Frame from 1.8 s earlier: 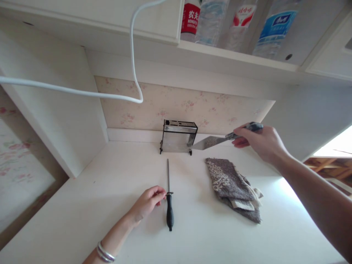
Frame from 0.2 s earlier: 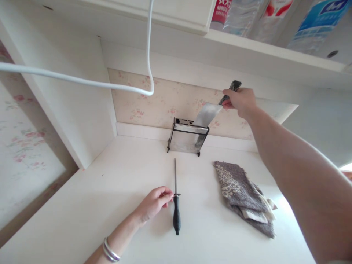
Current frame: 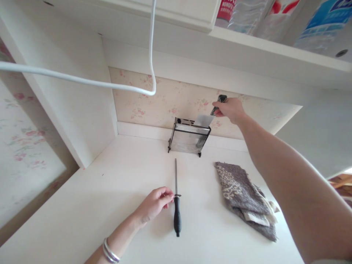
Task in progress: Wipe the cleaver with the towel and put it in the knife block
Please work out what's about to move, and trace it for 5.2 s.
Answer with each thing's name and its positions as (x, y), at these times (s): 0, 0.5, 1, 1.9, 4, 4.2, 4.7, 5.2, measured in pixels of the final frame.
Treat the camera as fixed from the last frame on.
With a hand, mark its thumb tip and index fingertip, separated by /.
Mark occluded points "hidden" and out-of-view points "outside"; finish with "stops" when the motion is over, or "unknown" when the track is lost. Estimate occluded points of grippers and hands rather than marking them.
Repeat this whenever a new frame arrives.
steel cleaver with patterned handle: (211, 117) (209, 124) (227, 127) stops
black-handled honing steel: (177, 197) (177, 197) (177, 197) (183, 197) hidden (202, 91) (204, 96) (199, 108)
left hand: (174, 195)/(175, 200) (174, 194)/(174, 198) (174, 207)/(186, 210) (179, 212)/(194, 216) unknown
right hand: (213, 105)/(216, 108) (204, 120)/(207, 122) (211, 146)/(209, 147) (202, 179)/(197, 182) stops

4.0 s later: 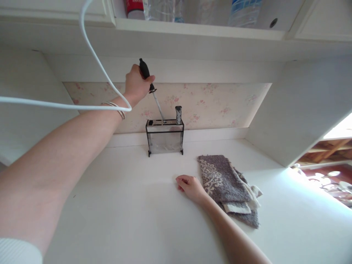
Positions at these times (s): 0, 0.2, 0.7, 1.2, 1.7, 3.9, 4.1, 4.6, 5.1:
black-handled honing steel: hidden (157, 90) (161, 94) (164, 107) (164, 117) (207, 122) stops
black-framed metal knife block: (165, 138) (165, 138) (165, 138) (165, 138) (165, 138) (177, 132) (189, 131) (206, 137) (203, 139)
right hand: (178, 180)/(176, 185) (178, 180)/(175, 185) (178, 180)/(175, 185) (178, 181)/(176, 185) (179, 181)/(175, 184) (192, 121)/(192, 123) (204, 121)/(205, 121) (220, 129)/(220, 125) (188, 169)/(187, 164)

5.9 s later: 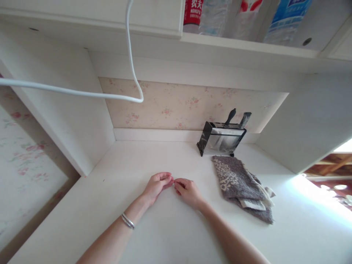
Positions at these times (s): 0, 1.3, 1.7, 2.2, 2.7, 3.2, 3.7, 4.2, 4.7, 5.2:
left hand: (172, 178)/(171, 175) (165, 179)/(165, 174) (168, 175)/(168, 173) (169, 171)/(169, 179) (167, 169)/(169, 180) (177, 184)/(173, 180) (176, 183)/(176, 181) stops

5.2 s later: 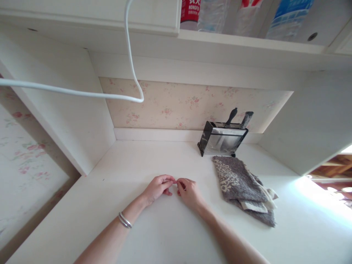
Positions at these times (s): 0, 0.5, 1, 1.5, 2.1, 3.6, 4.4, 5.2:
left hand: (174, 182)/(176, 181) (174, 182)/(175, 180) (175, 183)/(174, 182) (175, 182)/(174, 182) (172, 177)/(172, 181) (159, 168)/(159, 175) (159, 168)/(159, 174) (160, 171)/(160, 171)

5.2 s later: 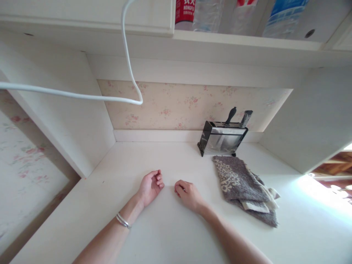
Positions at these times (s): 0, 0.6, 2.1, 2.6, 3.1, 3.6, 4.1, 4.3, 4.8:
black-handled honing steel: (227, 123) (227, 123) (227, 123) (227, 123) (227, 123) (227, 123) (227, 123) (227, 123) (160, 120)
black-framed metal knife block: (223, 139) (223, 139) (223, 139) (224, 138) (215, 132) (172, 140) (160, 143) stops
left hand: (160, 173)/(160, 173) (159, 180)/(158, 174) (198, 160)/(192, 156) unknown
right hand: (178, 186)/(176, 192) (178, 186)/(176, 192) (239, 148)/(238, 148) (237, 135)/(240, 128) (231, 132)/(232, 122) (189, 140)/(187, 127) (173, 143)/(174, 130) (176, 146)/(179, 134) (178, 195)/(173, 195)

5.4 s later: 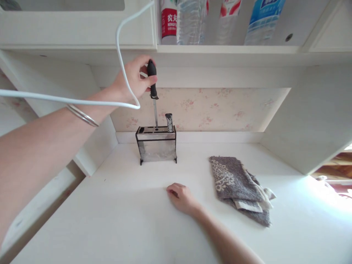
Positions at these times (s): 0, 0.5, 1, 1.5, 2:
steel cleaver with patterned handle: (170, 131) (170, 131) (170, 131) (168, 127) (167, 107)
black-handled honing steel: (154, 97) (126, 145) (120, 208) (122, 203) (118, 202)
left hand: (159, 80)/(158, 68) (121, 169)/(130, 169) (105, 236)/(114, 227) (103, 238)/(115, 226) (106, 230)/(111, 215)
right hand: (171, 193)/(166, 193) (170, 166)/(167, 162) (168, 119)/(173, 111) (162, 122)/(166, 122) (161, 92)/(167, 88)

